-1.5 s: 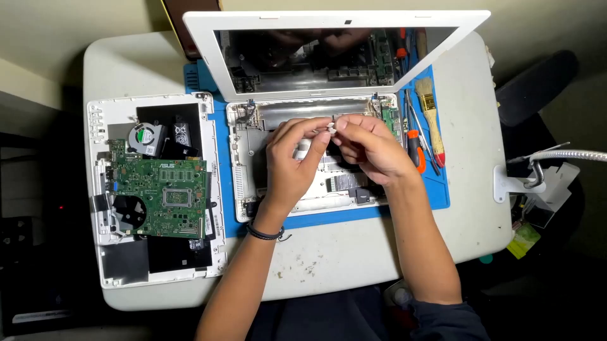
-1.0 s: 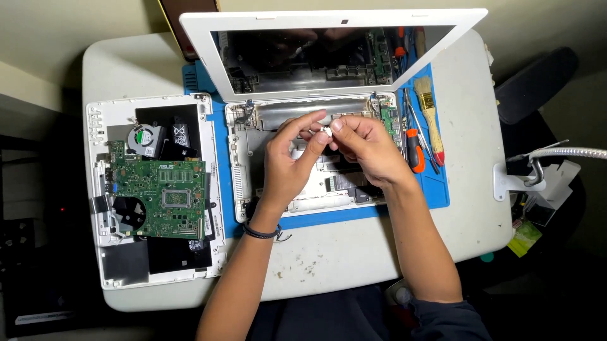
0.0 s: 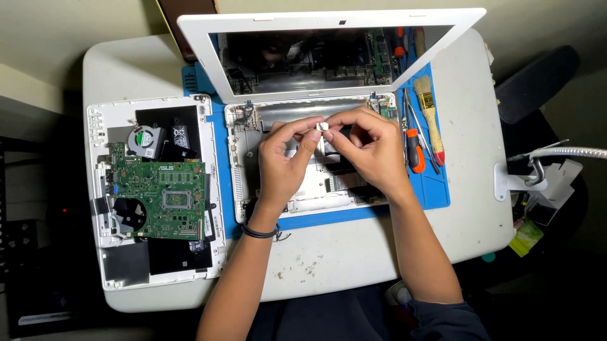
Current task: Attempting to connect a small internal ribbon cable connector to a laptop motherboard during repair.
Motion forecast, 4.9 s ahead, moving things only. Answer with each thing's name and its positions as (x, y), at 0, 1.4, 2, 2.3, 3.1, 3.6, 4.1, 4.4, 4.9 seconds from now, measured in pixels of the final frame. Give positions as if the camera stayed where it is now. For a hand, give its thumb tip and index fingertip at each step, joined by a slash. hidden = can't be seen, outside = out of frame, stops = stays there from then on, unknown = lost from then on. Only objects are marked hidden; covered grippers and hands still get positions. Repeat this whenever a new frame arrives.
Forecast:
small white plastic connector piece: (322, 127) (376, 97) (374, 98) (383, 100) (383, 104) (390, 101) (395, 99) (398, 100) (374, 98)
left hand: (318, 132)/(320, 117) (322, 140)/(314, 118) (323, 143)/(315, 120) (340, 149)/(337, 127) (371, 139)/(374, 113) (376, 136)/(382, 126) (375, 128)/(382, 129) (368, 110)/(372, 109) (360, 103)/(361, 101)
right hand: (326, 132)/(327, 123) (380, 98)/(381, 103) (379, 101)/(380, 108) (389, 103)/(388, 107) (387, 103)/(386, 101) (390, 98)/(386, 102) (395, 97)/(393, 101) (398, 99)/(398, 102) (380, 102)/(379, 102)

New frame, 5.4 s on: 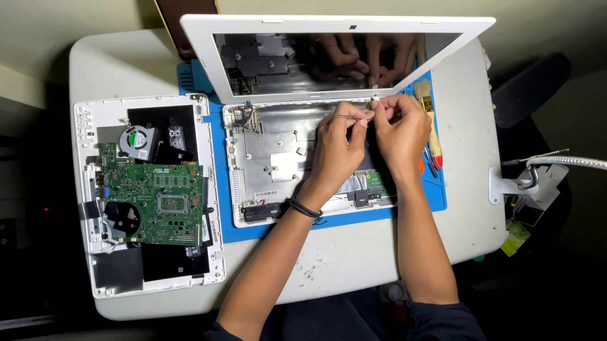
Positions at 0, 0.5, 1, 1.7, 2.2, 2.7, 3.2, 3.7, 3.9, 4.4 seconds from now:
right hand: (378, 104)/(380, 108) (376, 102)/(380, 109) (375, 103)/(380, 112) (381, 105)/(382, 112) (378, 106)/(382, 110) (377, 103)/(382, 109) (382, 107)/(386, 105) (381, 109)/(384, 104) (381, 113)/(385, 106) (377, 116)/(382, 112)

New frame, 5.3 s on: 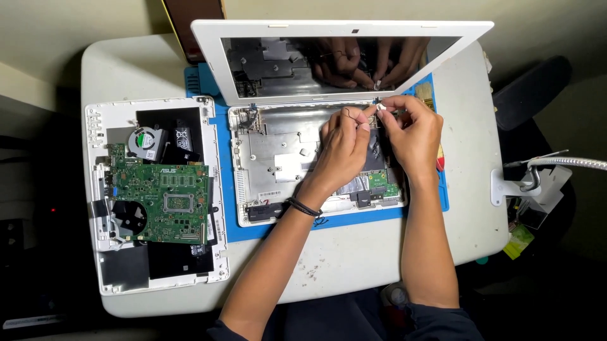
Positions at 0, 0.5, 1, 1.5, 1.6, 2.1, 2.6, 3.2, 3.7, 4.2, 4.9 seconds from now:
left hand: (367, 127)/(364, 127) (364, 123)/(363, 122) (363, 124)/(362, 123) (362, 126)/(361, 125) (363, 127)/(362, 126) (364, 126)/(363, 126) (356, 118)/(358, 119) (358, 118)/(359, 119) (362, 121)/(361, 121) (365, 122)/(364, 122) (360, 118)/(360, 119)

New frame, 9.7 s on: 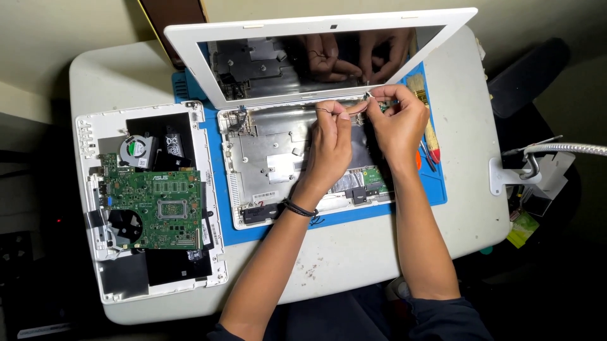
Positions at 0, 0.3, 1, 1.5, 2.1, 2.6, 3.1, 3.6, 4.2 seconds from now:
left hand: (344, 112)/(346, 114) (343, 112)/(345, 113) (346, 114)/(348, 117) (349, 119)/(351, 120) (346, 122)/(346, 120) (353, 128)/(351, 127) (356, 132)/(353, 129) (349, 124)/(350, 124) (351, 123)/(351, 123)

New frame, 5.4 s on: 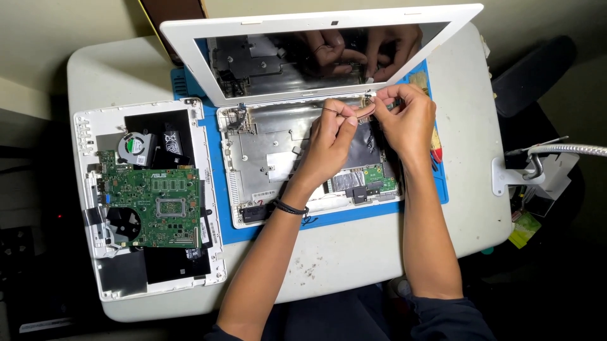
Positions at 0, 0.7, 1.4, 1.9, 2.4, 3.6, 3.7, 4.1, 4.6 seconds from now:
small white plastic connector piece: (373, 94) (371, 92) (339, 139) (291, 144) (308, 136) (300, 134) (299, 136) (301, 142) (309, 139)
left hand: (354, 118)/(353, 119) (354, 121)/(352, 120) (275, 133)/(285, 130) (282, 142)/(292, 138) (302, 138)/(301, 128) (296, 133)/(284, 124) (297, 133)/(283, 125) (294, 137)/(283, 127) (302, 140)/(305, 126)
right hand: (375, 102)/(379, 97) (374, 100)/(378, 98) (355, 141)/(354, 136) (297, 150)/(293, 144) (313, 132)/(303, 125) (304, 139)/(304, 130) (303, 140)/(303, 132) (303, 148)/(307, 143) (309, 145)/(315, 143)

